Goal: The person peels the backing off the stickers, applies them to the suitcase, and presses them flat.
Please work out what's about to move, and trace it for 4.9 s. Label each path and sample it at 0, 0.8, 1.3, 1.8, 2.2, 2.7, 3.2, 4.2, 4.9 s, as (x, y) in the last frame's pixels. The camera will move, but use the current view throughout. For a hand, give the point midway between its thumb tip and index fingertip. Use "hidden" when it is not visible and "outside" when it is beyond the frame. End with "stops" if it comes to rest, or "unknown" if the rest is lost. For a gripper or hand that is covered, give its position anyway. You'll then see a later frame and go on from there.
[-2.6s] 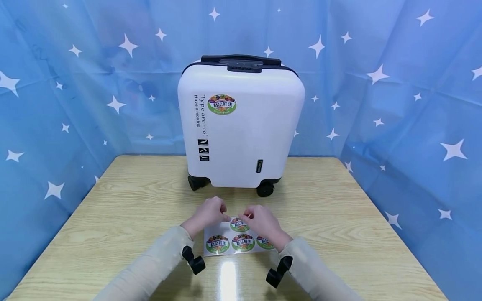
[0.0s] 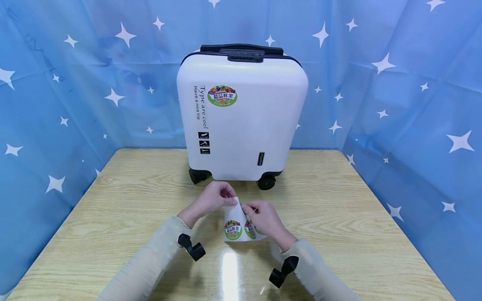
oval fruit sticker: (246, 210) (248, 204) (248, 204) (248, 204) (249, 204) (250, 207) (253, 206) (261, 203) (262, 200)
left hand: (241, 200) (244, 198) (245, 199) (244, 200) (242, 201) (237, 201) (233, 201) (230, 200) (229, 200)
right hand: (248, 208) (247, 208) (248, 209) (250, 209) (254, 209) (258, 208) (264, 205) (276, 202) (277, 201)

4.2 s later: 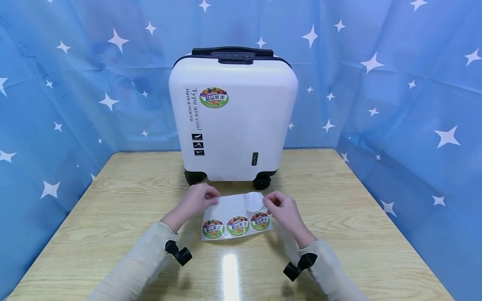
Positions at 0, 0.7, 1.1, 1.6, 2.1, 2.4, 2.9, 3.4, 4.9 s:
white sticker backing sheet: (236, 217) (233, 225) stops
oval fruit sticker: (255, 202) (255, 200) (253, 199) (246, 192) (242, 188) (242, 187) (240, 186) (237, 180) (235, 177)
left hand: (225, 200) (224, 201) (227, 199) (236, 196) (241, 196) (244, 197) (243, 196) (240, 191) (243, 190)
right hand: (270, 201) (271, 200) (268, 199) (263, 194) (255, 188) (253, 186) stops

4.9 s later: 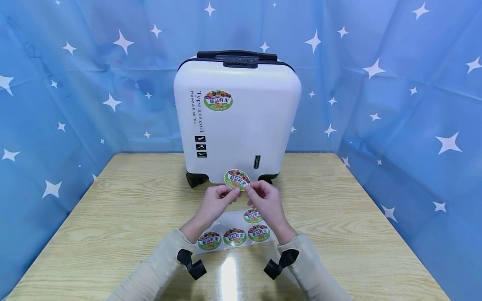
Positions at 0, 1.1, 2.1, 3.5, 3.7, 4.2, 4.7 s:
oval fruit sticker: (237, 180) (243, 182) (243, 170) (247, 148) (248, 144) (247, 135) (248, 127)
left hand: (245, 192) (238, 181) (238, 173) (241, 150) (242, 146) (241, 135) (242, 127)
right hand: (252, 189) (259, 190) (261, 176) (266, 152) (267, 148) (266, 140) (266, 131)

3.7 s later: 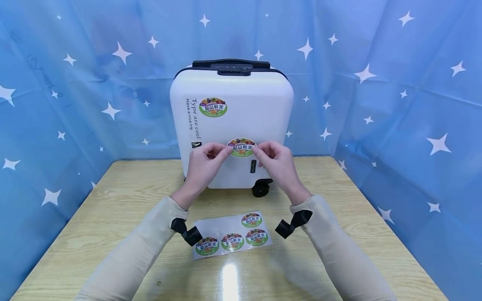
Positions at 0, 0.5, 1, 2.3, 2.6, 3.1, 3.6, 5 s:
oval fruit sticker: (242, 148) (241, 139) (242, 132) (244, 115) (245, 112) (244, 108) stops
left hand: (236, 150) (236, 140) (236, 132) (239, 115) (240, 113) (240, 109) (240, 108) (234, 115)
right hand: (260, 151) (260, 144) (260, 135) (262, 118) (263, 116) (262, 112) (262, 110) (261, 120)

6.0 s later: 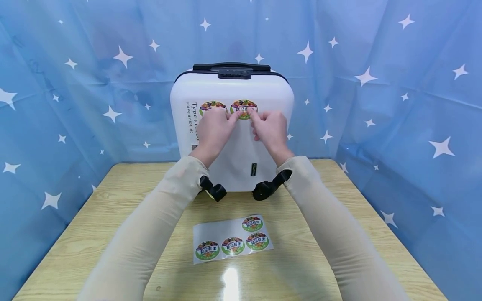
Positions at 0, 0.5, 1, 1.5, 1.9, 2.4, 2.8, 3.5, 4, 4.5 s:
left hand: (242, 120) (244, 127) (241, 114) (240, 119) (240, 125) (241, 129) (240, 132) (241, 149) (245, 163) (244, 170)
right hand: (255, 119) (254, 127) (256, 113) (256, 121) (255, 123) (255, 123) (258, 122) (262, 133) (260, 148) (259, 161)

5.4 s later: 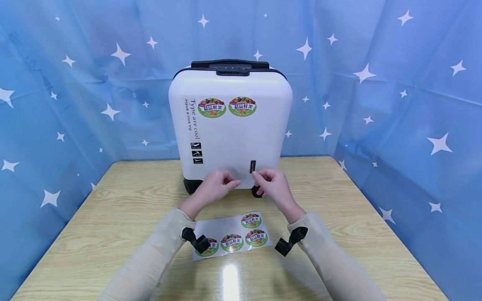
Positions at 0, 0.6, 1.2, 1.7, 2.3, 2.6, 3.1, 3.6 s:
white sticker backing sheet: (231, 235) (231, 235) (231, 235) (231, 235) (232, 234) (231, 236) (232, 237) (233, 248)
left hand: (244, 185) (244, 197) (244, 208) (244, 216) (243, 222) (242, 224) (242, 221) (243, 219)
right hand: (259, 176) (259, 190) (261, 202) (262, 211) (261, 222) (260, 223) (257, 221) (255, 220)

